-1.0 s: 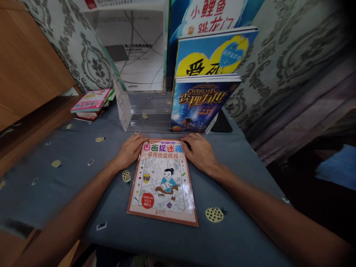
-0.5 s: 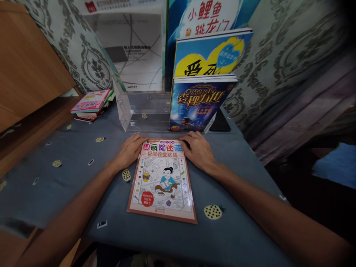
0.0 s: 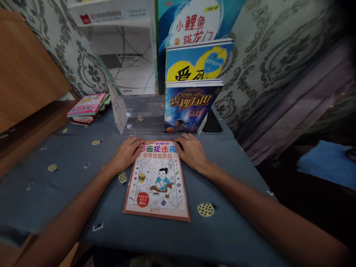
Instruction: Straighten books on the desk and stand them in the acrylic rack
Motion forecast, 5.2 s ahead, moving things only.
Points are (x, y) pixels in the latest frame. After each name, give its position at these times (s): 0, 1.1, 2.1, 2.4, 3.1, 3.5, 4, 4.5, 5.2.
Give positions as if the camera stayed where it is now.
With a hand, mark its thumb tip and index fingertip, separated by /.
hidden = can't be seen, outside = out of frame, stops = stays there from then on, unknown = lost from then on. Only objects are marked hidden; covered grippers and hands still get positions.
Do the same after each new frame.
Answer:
left hand: (142, 147)/(146, 143) (137, 154)/(139, 147) (136, 165)/(135, 158) (138, 165)/(136, 162) (134, 158)/(138, 157) (141, 150)/(147, 145) (141, 152)/(146, 143) (140, 151)/(145, 146) (135, 150)/(140, 146)
right hand: (176, 142)/(173, 143) (176, 203)/(175, 181) (173, 213)/(174, 185) (172, 215)/(173, 185) (173, 190)/(171, 172) (170, 157)/(165, 147) (175, 156)/(169, 146) (173, 157)/(167, 149) (174, 158)/(168, 152)

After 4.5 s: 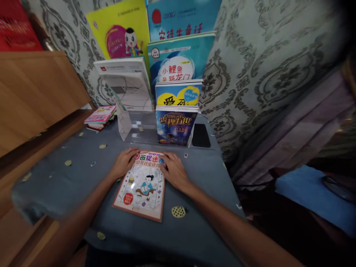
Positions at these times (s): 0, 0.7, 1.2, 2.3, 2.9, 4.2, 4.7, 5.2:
left hand: (135, 156)/(141, 152) (131, 155)/(136, 152) (133, 155)/(137, 152) (132, 153)/(136, 151) (139, 160)/(145, 156) (159, 166)/(163, 163) (164, 166)/(170, 161) (151, 159)/(154, 158)
right hand: (161, 164)/(157, 157) (160, 165)/(158, 160) (161, 164)/(158, 161) outside (156, 159)/(153, 159) (168, 158)/(163, 151) stops

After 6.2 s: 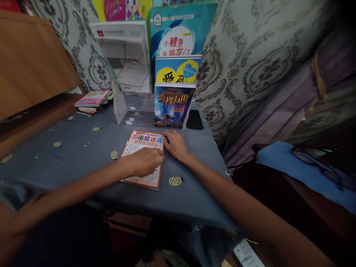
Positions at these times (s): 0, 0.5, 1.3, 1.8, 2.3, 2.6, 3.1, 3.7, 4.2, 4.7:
left hand: (153, 161)/(163, 163) (144, 174)/(157, 171) (150, 191)/(160, 175) (151, 191)/(159, 174) (154, 173)/(160, 160) (154, 173)/(160, 160) (154, 171)/(160, 161) (148, 169)/(156, 160) (129, 149)/(136, 143) (130, 160)/(133, 163)
right hand: (165, 138)/(161, 136) (163, 139)/(161, 138) (163, 142)/(159, 140) (164, 146)/(158, 145) (162, 146)/(155, 142) (163, 145)/(156, 142) (162, 148)/(156, 146) (160, 153)/(154, 151) (157, 155)/(154, 156) (158, 154)/(156, 156)

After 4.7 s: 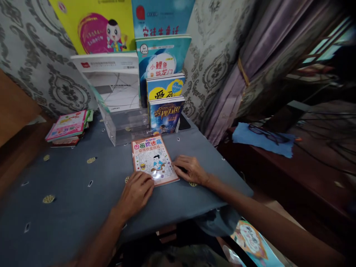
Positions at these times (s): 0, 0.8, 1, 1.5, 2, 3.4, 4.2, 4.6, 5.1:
pink-bordered children's picture puzzle book: (154, 160) (154, 160) (154, 160) (154, 160) (154, 160) (146, 177) (136, 182) (138, 179) (139, 179)
left hand: (153, 183)/(155, 184) (173, 190)/(178, 182) (174, 190)/(179, 182) (173, 189)/(182, 181) (144, 167)/(138, 158) (132, 153)/(133, 150) (162, 174)/(158, 164) (161, 173)/(160, 167) (162, 171)/(161, 168)
right hand: (174, 167)/(170, 169) (174, 167)/(173, 169) (174, 166)/(172, 169) (166, 147)/(161, 146) (164, 145)/(159, 141) (163, 149)/(161, 145) (163, 160)/(164, 159) (164, 154)/(165, 154) (165, 155)/(162, 156)

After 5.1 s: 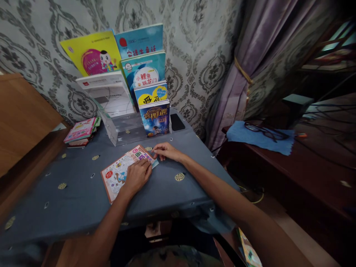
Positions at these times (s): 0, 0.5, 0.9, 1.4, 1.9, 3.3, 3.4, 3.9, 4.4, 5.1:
pink-bordered children's picture puzzle book: (128, 171) (128, 172) (128, 169) (127, 169) (128, 168) (130, 167) (130, 167) (129, 167) (134, 168) (136, 161)
left hand: (150, 166)/(151, 164) (151, 167)/(151, 165) (147, 175)/(149, 165) (126, 195)/(124, 177) (130, 195)/(128, 175) (134, 188)/(138, 184) (134, 188)/(137, 184) (136, 193)/(138, 184) (127, 173)/(125, 165) (133, 168)/(128, 164)
right hand: (152, 152)/(151, 153) (151, 153)/(151, 155) (152, 158)/(153, 163) (151, 155)/(151, 159) (152, 153)/(150, 156) (141, 175)/(137, 176) (140, 177)/(136, 178) (137, 187)/(135, 181) (144, 187)/(141, 171) (146, 164)/(143, 155)

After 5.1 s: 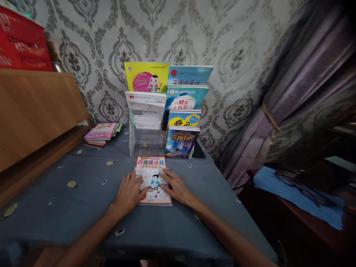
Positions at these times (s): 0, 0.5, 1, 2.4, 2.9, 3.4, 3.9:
pink-bordered children's picture puzzle book: (152, 179) (154, 180) (155, 180) (152, 181) (151, 180) (150, 178) (144, 172)
left hand: (148, 186)/(142, 180) (148, 170)/(150, 160) (147, 170)/(150, 161) (142, 166)/(144, 163) (140, 161)/(140, 157) (139, 159)/(139, 158) (132, 154)/(133, 156)
right hand: (161, 186)/(159, 174) (163, 171)/(160, 161) (163, 172)/(161, 161) (164, 209)/(163, 180) (166, 208)/(164, 181) (166, 204)/(164, 178) (157, 176)/(158, 169)

